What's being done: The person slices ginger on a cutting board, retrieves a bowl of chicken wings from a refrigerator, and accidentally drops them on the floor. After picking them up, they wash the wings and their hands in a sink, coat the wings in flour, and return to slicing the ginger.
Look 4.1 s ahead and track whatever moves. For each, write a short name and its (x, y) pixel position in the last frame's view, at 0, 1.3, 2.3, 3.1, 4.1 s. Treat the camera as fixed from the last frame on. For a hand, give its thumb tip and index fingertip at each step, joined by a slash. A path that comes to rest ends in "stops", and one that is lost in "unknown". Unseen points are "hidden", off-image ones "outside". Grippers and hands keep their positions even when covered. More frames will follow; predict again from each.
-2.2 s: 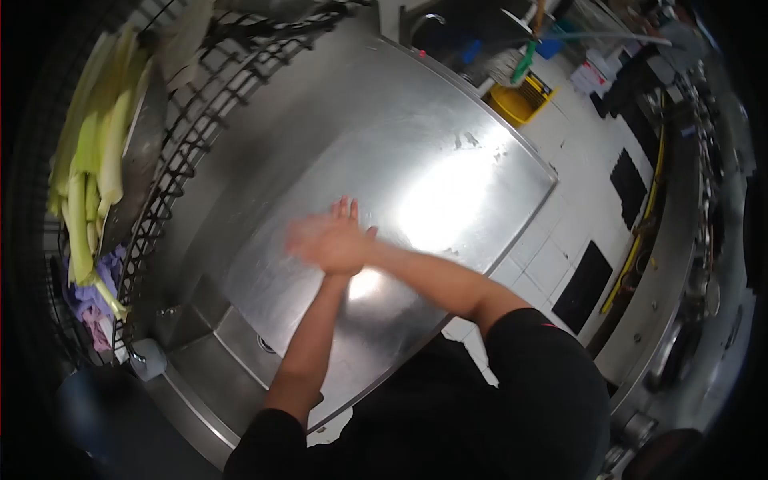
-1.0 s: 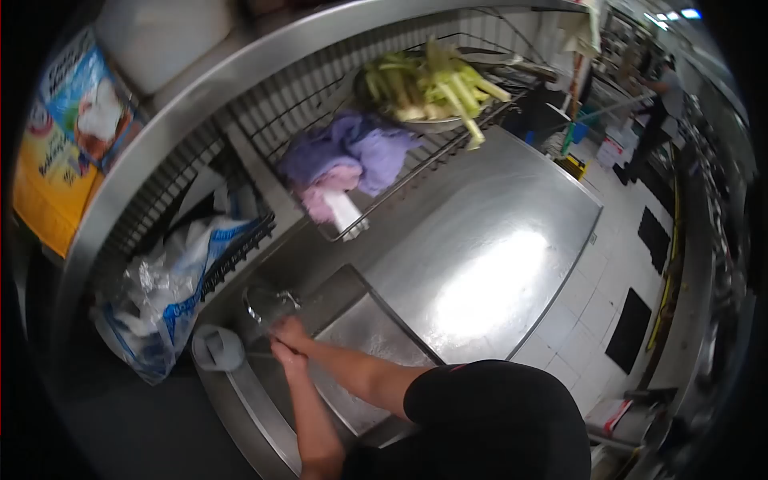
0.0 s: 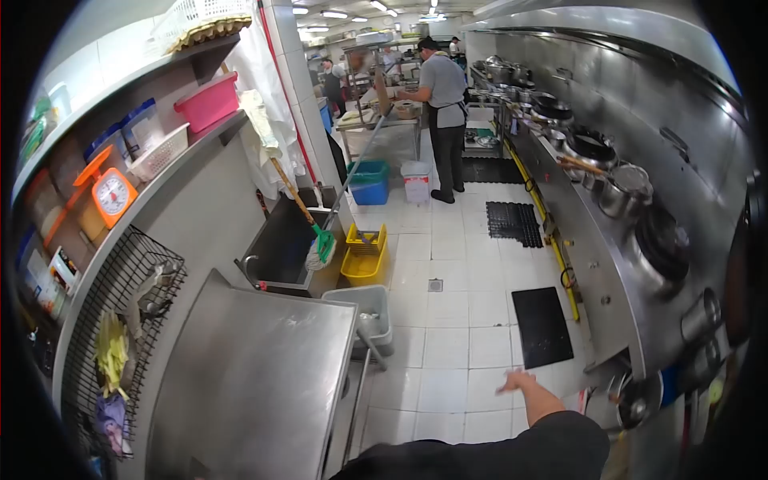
left hand: (204, 478)/outside (384, 236)/(380, 241) (386, 119)/(388, 122) (322, 157)/(321, 161) (334, 120)/(334, 121)
right hand: (501, 386)/(508, 375) (468, 183)/(473, 193) (406, 160)/(405, 162) (328, 148)/(329, 152) (350, 119)/(355, 118)

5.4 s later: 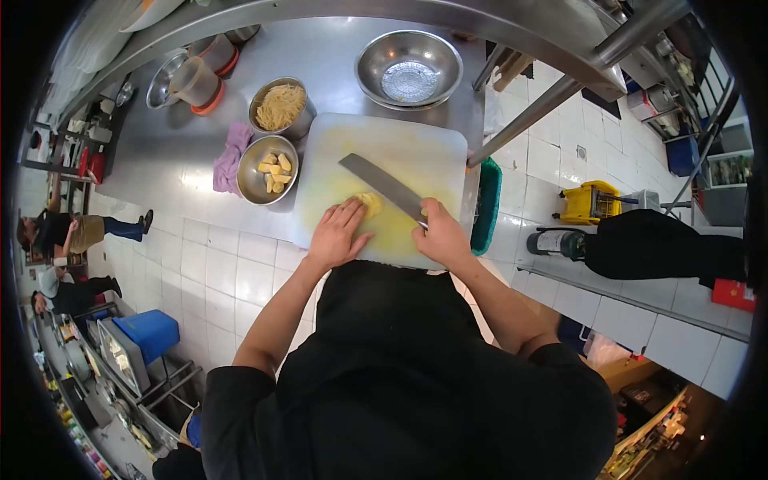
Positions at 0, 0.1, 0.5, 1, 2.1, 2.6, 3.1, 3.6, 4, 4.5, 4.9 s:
steel cleaver: (388, 190) (382, 185) (374, 181) (370, 188) (364, 182) (360, 176) (365, 187) (361, 185) stops
left hand: (369, 233)/(363, 206) (365, 227)/(363, 203) (363, 215)/(370, 202) (363, 216)/(370, 203) (361, 216)/(369, 203) (358, 217)/(365, 206) (355, 217)/(363, 208) (356, 207)/(357, 197) (355, 216)/(361, 209) stops
right hand: (423, 225)/(428, 211) (413, 222)/(418, 211) (402, 219)/(406, 212) (393, 215)/(397, 209) (386, 213)/(390, 208) (386, 207)/(388, 200) (388, 220)/(392, 215) (388, 220)/(391, 214) (386, 225)/(390, 220) (382, 219)/(385, 213) (380, 218)/(382, 212)

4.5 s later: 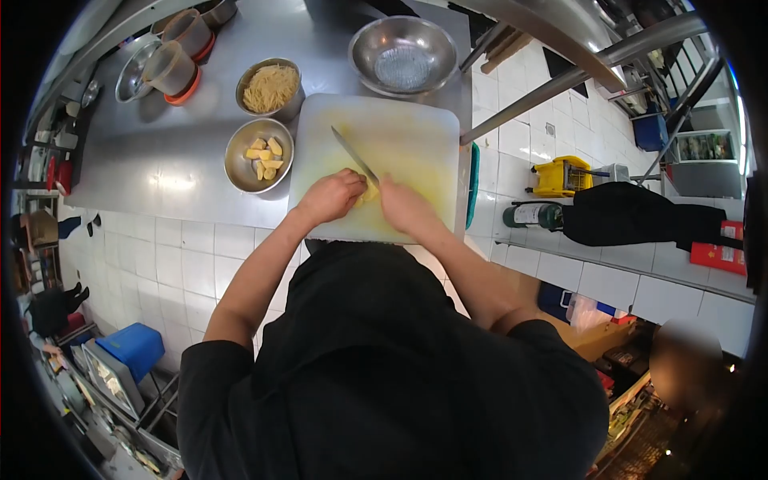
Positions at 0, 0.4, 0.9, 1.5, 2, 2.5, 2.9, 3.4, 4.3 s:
right hand: (389, 198)/(389, 192) (385, 198)/(385, 192) (384, 200)/(387, 196) (390, 216)/(394, 210) (379, 209)/(382, 200) (378, 209)/(381, 204) (382, 209)/(384, 205) (372, 204)/(374, 202) (371, 206)/(374, 203)

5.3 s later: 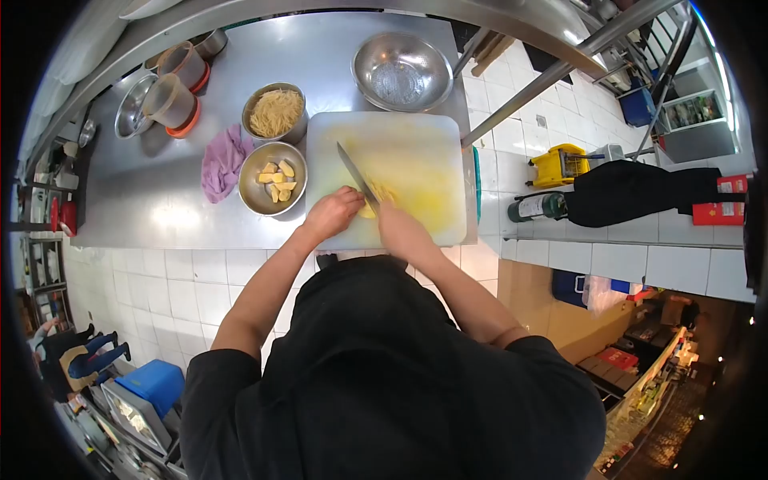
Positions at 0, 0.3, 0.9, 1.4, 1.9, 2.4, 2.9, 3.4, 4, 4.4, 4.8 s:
steel cleaver: (361, 181) (361, 182) (356, 175) (355, 179) (353, 178) (353, 182) (351, 180) (364, 174) (390, 174) (357, 197) (352, 217)
left hand: (356, 210)/(362, 203) (356, 209)/(361, 204) (353, 214)/(359, 208) (353, 213)/(359, 207) (351, 215)/(357, 208) (351, 215)/(356, 208) (351, 217)/(355, 211) (353, 215)/(358, 208) (373, 221)/(379, 205) (378, 240)/(378, 219) (387, 235)/(380, 199)
right hand: (385, 219)/(387, 217) (384, 215)/(385, 214) (379, 215)/(381, 212) (374, 217)/(380, 215) (374, 215)/(376, 212) (373, 219)/(378, 219) (366, 214)/(374, 216) (380, 198)/(386, 197) (402, 197)/(396, 199) (408, 225)/(408, 219) (401, 227)/(402, 223)

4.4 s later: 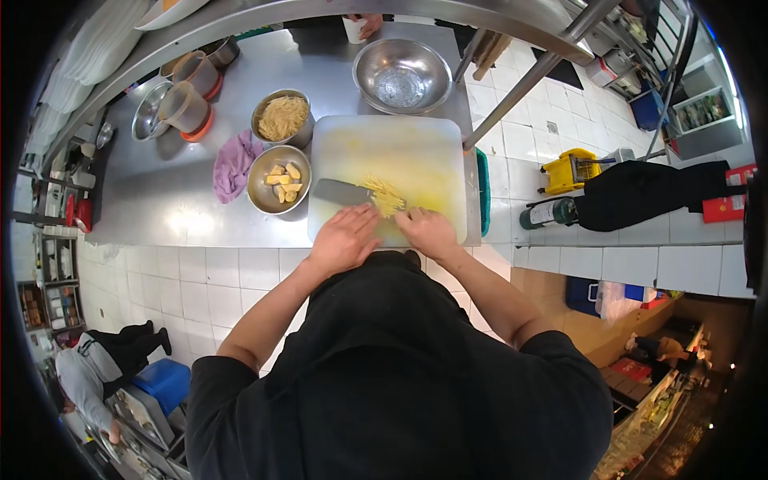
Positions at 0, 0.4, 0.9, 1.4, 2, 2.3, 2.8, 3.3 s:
steel cleaver: (358, 197) (353, 216) (353, 219) (402, 183) (447, 202) (447, 204) (434, 209) (416, 220)
left hand: (376, 238)/(376, 216) (387, 234)/(380, 199) (397, 230)/(391, 197) (366, 171)/(363, 164) (395, 212)/(382, 182) (397, 223)/(371, 184) (403, 223)/(369, 197) (392, 216)/(367, 187)
right hand: (408, 224)/(408, 218) (401, 227)/(402, 223) (396, 228)/(403, 223) (434, 213)/(438, 203) (467, 220)/(470, 226) (468, 220)/(470, 228) (454, 224)/(458, 230) (437, 232)/(441, 239)

